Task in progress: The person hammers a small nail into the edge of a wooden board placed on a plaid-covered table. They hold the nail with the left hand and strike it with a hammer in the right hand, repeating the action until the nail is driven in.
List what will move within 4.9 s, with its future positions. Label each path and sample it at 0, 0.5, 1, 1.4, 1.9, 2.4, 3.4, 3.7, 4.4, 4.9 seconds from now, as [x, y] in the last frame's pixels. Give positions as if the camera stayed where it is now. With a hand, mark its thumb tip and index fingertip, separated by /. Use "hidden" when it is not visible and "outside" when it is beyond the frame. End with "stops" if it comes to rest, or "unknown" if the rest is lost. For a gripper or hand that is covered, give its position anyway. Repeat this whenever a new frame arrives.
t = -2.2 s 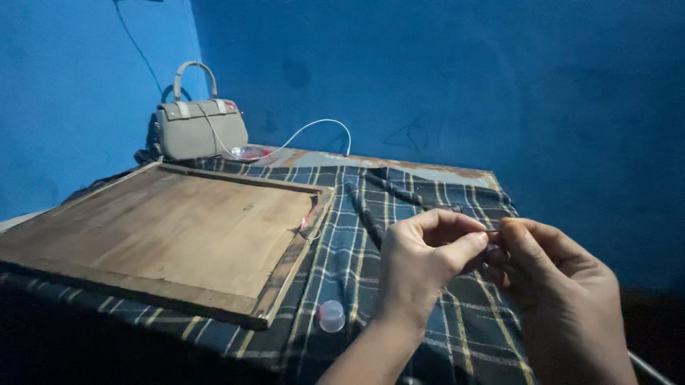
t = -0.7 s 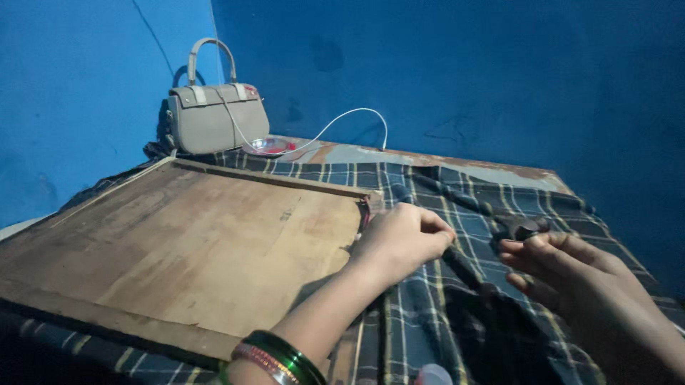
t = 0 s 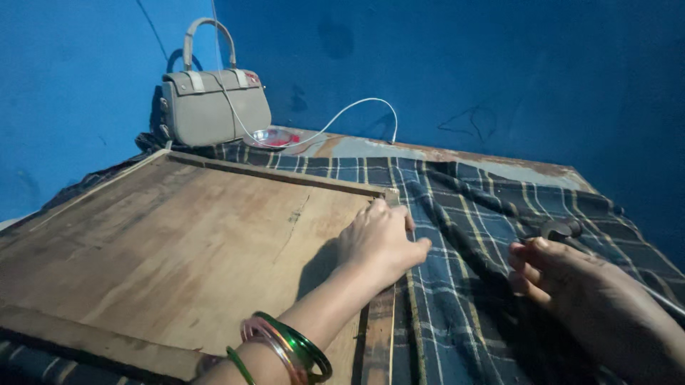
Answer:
framed wooden board: [219, 257] [206, 261] [193, 277] [201, 265] [196, 275] [203, 286] [214, 284] [198, 276] [129, 290] [145, 291]
left hand: [425, 246]/[405, 231] [414, 273]/[381, 228] [384, 262]/[375, 255] [374, 254]/[385, 252] [383, 242]/[385, 255] [392, 260]/[396, 260] [405, 249]/[385, 212] [407, 264]/[386, 221] [364, 306]/[386, 286] [376, 334]/[390, 285]
right hand: [540, 237]/[519, 251] [528, 241]/[513, 250] [431, 254]/[419, 272] [428, 251]/[415, 263] [443, 244]/[421, 251] [417, 251]/[393, 257] [409, 245]/[400, 242] [401, 255]/[394, 249] [380, 288]/[379, 274] [389, 278]/[378, 277]

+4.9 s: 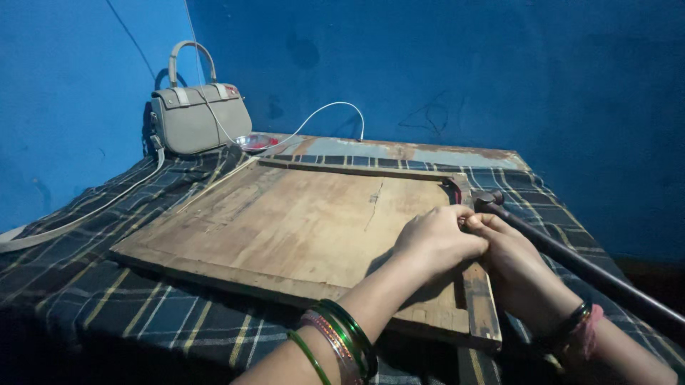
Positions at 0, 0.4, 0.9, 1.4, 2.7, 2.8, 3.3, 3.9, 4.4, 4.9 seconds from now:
framed wooden board: [321, 230] [318, 233] [319, 229] [325, 229] [317, 236] [316, 238] [301, 259] [301, 259] [301, 259] [306, 233]
small nail: hidden hidden hidden hidden [481, 232] [473, 230] [438, 305] [414, 307] [429, 272] [473, 223]
small clear plastic container: hidden hidden hidden hidden [400, 358] [400, 358] [390, 349] [380, 340] stops
left hand: [482, 247]/[476, 226] [486, 280]/[451, 224] [493, 278]/[458, 243] [517, 343]/[468, 243] [483, 340]/[459, 276] [466, 332]/[440, 278] [416, 374]/[397, 342] outside/[372, 347] [404, 339]/[387, 291] [459, 338]/[448, 308]
right hand: [474, 222]/[463, 223] [463, 222]/[451, 232] [487, 237]/[482, 252] [492, 225]/[489, 235] [502, 236]/[498, 241] [498, 246]/[505, 259] [451, 305]/[459, 287] [433, 311]/[434, 300] [448, 262]/[453, 256] [507, 235]/[502, 239]

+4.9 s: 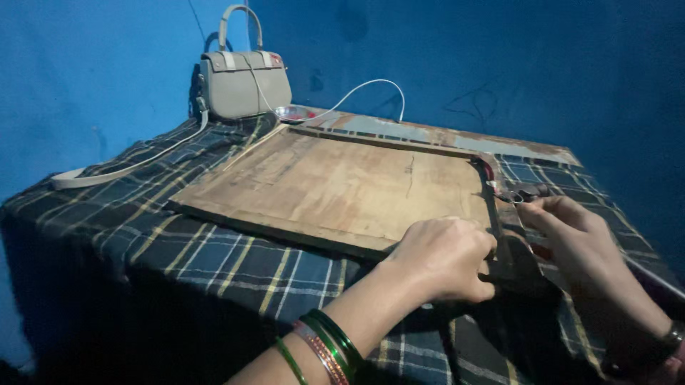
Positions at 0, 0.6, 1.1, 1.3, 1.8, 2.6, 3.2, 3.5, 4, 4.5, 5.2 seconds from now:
framed wooden board: [348, 192] [357, 198] [344, 208] stops
small nail: [504, 199] [503, 216] [508, 201] [509, 196] [513, 185] [535, 160] [524, 168] [522, 172] [520, 170] [522, 168] [495, 183]
left hand: [482, 288]/[475, 266] [477, 300]/[469, 263] [489, 217]/[469, 215] [484, 188]/[489, 185] [506, 186]/[508, 185] [520, 150]/[528, 165] [518, 169]/[520, 176] [517, 174]/[520, 177] [511, 163]/[517, 171] [508, 157]/[517, 160] [493, 178]/[496, 175]
right hand: [536, 211]/[530, 216] [524, 205]/[513, 221] [533, 185]/[525, 193] [528, 179]/[519, 189] [526, 180]/[514, 187] [548, 172]/[536, 171] [537, 174]/[527, 172] [536, 175]/[528, 174] [539, 172]/[523, 173] [545, 172]/[531, 178] [563, 167]/[553, 171]

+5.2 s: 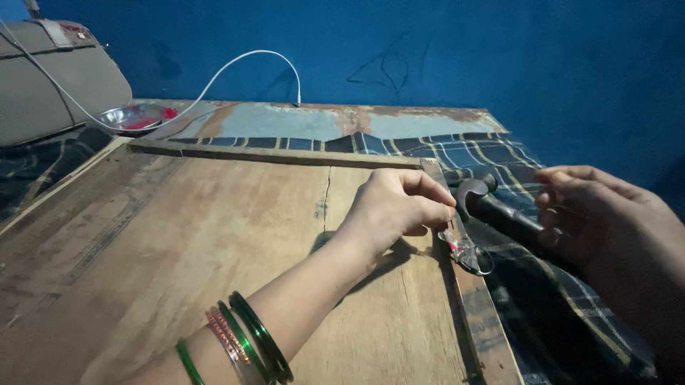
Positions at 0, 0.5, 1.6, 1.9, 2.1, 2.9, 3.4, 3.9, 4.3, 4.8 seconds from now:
small nail: [452, 219] [456, 236] [462, 244] [462, 246] [462, 247] [462, 251] [467, 248] stops
left hand: [448, 211]/[450, 203] [449, 234]/[453, 227] [456, 245]/[457, 242] [453, 249]/[454, 245] [453, 252]/[454, 248] [455, 255]/[453, 251] [460, 249]/[457, 246] stops
right hand: [554, 175]/[533, 178] [560, 179]/[539, 183] [547, 185]/[528, 187] [542, 187]/[526, 187] [542, 188]/[524, 191] [529, 203]/[530, 200] [517, 216]/[526, 211] [521, 223]/[531, 220] [514, 217]/[524, 207] [494, 239]/[487, 245]

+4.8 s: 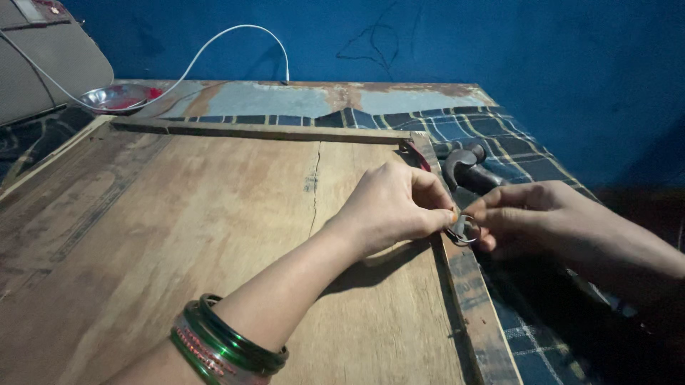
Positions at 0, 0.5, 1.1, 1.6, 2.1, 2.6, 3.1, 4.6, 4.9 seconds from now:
claw hammer: [487, 181] [487, 181] [487, 181] [487, 181] [487, 181] [487, 181] [507, 178] [555, 186] [551, 200]
left hand: [447, 218]/[446, 216] [446, 225]/[447, 221] [444, 217]/[444, 217] [446, 216]/[443, 219] [447, 217]/[445, 219] [448, 217]/[444, 217] [451, 219]/[448, 214] [427, 224]/[437, 210] [431, 223]/[440, 201]
right hand: [483, 210]/[476, 218] [484, 210]/[473, 213] [486, 211]/[477, 214] [479, 210]/[472, 212] [477, 210]/[467, 210] [497, 185]/[502, 167] [492, 192]/[498, 179] [533, 173]/[521, 186] [546, 185]/[541, 213]

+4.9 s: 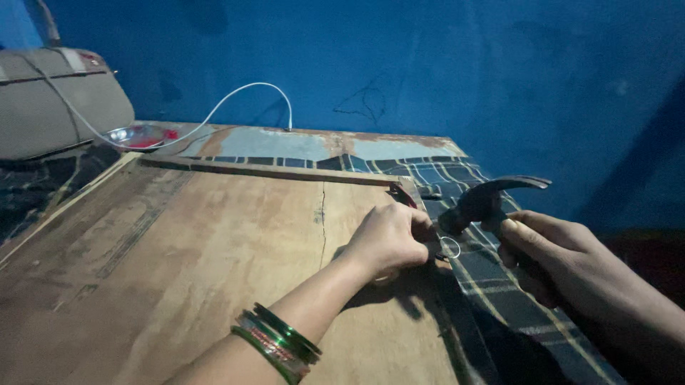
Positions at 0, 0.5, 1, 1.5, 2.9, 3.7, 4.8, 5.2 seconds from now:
claw hammer: [499, 222] [493, 244] [494, 246] [491, 234] [493, 233] [493, 233] [487, 230] [493, 234]
left hand: [422, 251]/[429, 233] [430, 244]/[437, 237] [431, 247]/[439, 234] [432, 251]/[438, 231] [428, 254]/[435, 239] [429, 255]/[436, 244] stops
right hand: [508, 222]/[506, 245] [495, 243]/[496, 251] [483, 241]/[486, 251] [497, 240]/[500, 256] [502, 237]/[509, 241] [496, 238]/[500, 256] [488, 231]/[491, 251] [501, 240]/[502, 242]

